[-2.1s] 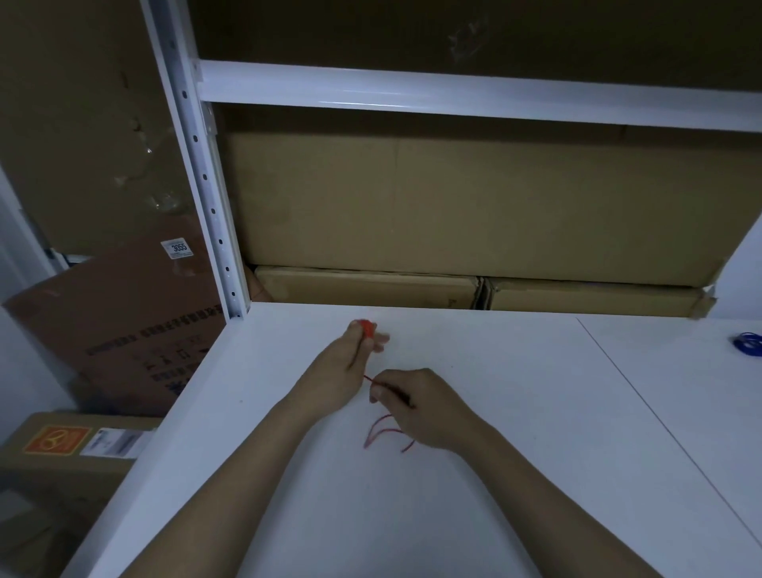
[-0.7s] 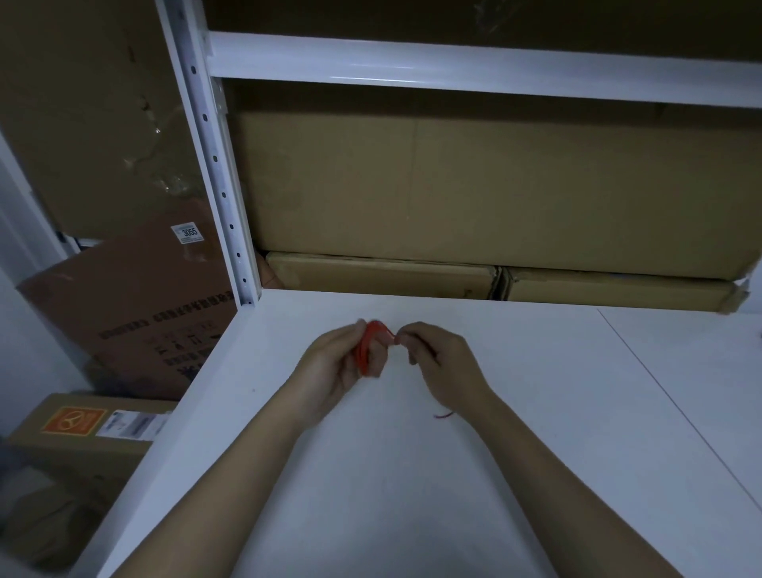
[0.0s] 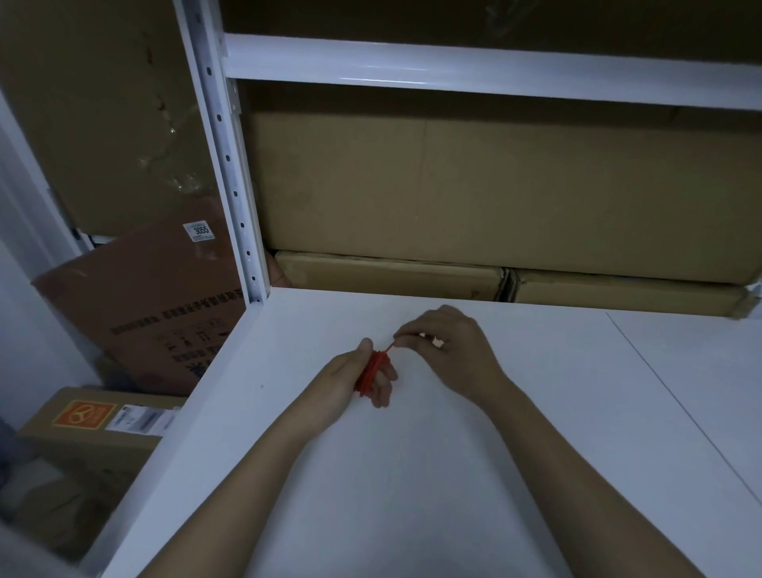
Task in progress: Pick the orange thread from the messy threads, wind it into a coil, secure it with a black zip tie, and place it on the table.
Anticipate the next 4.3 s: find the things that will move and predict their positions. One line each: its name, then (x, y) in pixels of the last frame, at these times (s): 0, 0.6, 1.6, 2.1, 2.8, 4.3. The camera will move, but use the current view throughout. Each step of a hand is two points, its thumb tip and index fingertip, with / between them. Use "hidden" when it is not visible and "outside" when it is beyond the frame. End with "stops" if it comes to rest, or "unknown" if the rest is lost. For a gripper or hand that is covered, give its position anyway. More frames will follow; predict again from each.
orange thread coil: (374, 371) (396, 372) outside outside outside outside
left hand: (369, 337)/(396, 383) (391, 345)/(392, 384) outside outside outside outside
right hand: (400, 336)/(395, 339) (408, 369)/(392, 384) outside outside outside outside

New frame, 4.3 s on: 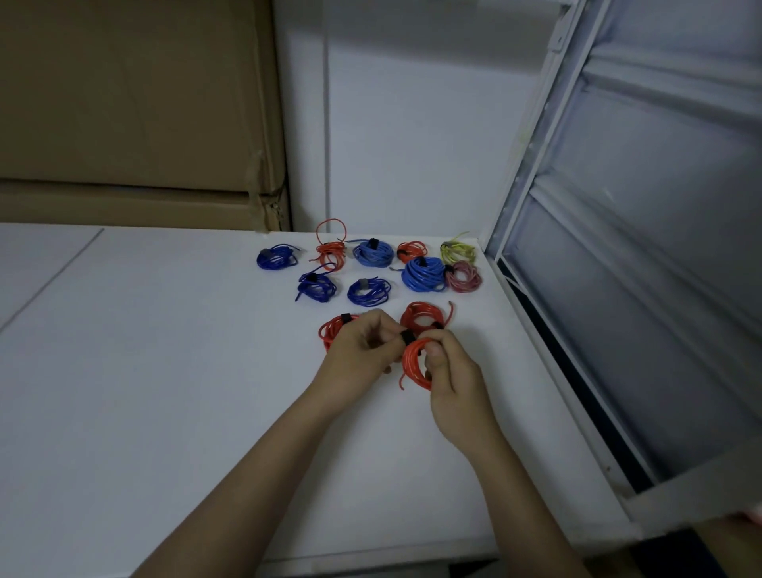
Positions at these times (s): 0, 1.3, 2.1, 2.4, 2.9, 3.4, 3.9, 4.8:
orange thread coil: (420, 362) (400, 374) (403, 369) (403, 369) (410, 361) (402, 362) (392, 356) (379, 347)
black cable tie: (407, 337) (380, 335) (388, 326) (386, 317) (402, 318) (394, 323) (383, 313) (375, 297)
left hand: (403, 341)/(406, 340) (388, 340)/(395, 325) (371, 328)/(390, 326) (395, 334)/(391, 300) (406, 334)/(402, 305) (400, 342)/(403, 312) (389, 328)/(387, 300) (382, 307)/(378, 282)
right hand: (427, 344)/(410, 345) (405, 362)/(391, 348) (407, 376)/(403, 347) (406, 371)/(399, 345) (418, 330)/(413, 335) (408, 330)/(408, 342) (414, 328)/(399, 310) (397, 336)/(386, 305)

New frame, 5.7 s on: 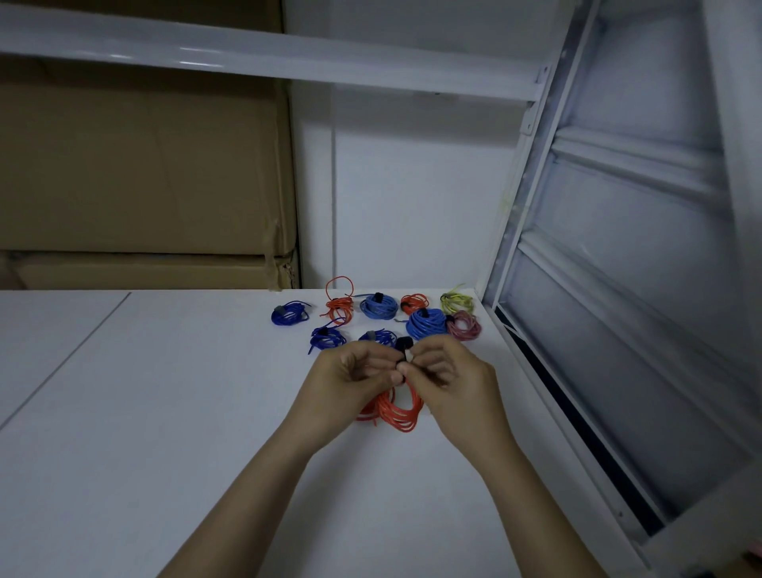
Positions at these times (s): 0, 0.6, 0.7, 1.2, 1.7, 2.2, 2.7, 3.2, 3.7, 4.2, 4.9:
orange thread coil: (400, 406) (406, 408) (405, 407) (407, 412) (406, 408) (413, 397) (397, 378) (403, 398) (399, 402) (407, 397) (449, 385)
black cable tie: (404, 350) (410, 361) (409, 362) (406, 364) (405, 368) (410, 376) (410, 354) (403, 369) (403, 364) (412, 368) (445, 374)
left hand: (401, 377)/(405, 357) (405, 379)/(411, 356) (404, 378)/(421, 356) (403, 384)/(410, 378) (400, 376)/(378, 356) (405, 364)/(396, 346) (388, 332)/(390, 338) (390, 369)/(407, 360) (402, 358)/(416, 357) (410, 366)/(414, 357) (443, 365)/(450, 358)
right hand: (401, 366)/(405, 352) (403, 348)/(409, 337) (401, 346)/(406, 339) (397, 345)/(404, 337) (406, 358)/(399, 357) (410, 364)/(411, 311) (402, 362)/(402, 339) (402, 380)/(393, 352) (397, 381)/(405, 374) (406, 373)/(405, 348) (459, 363)/(457, 351)

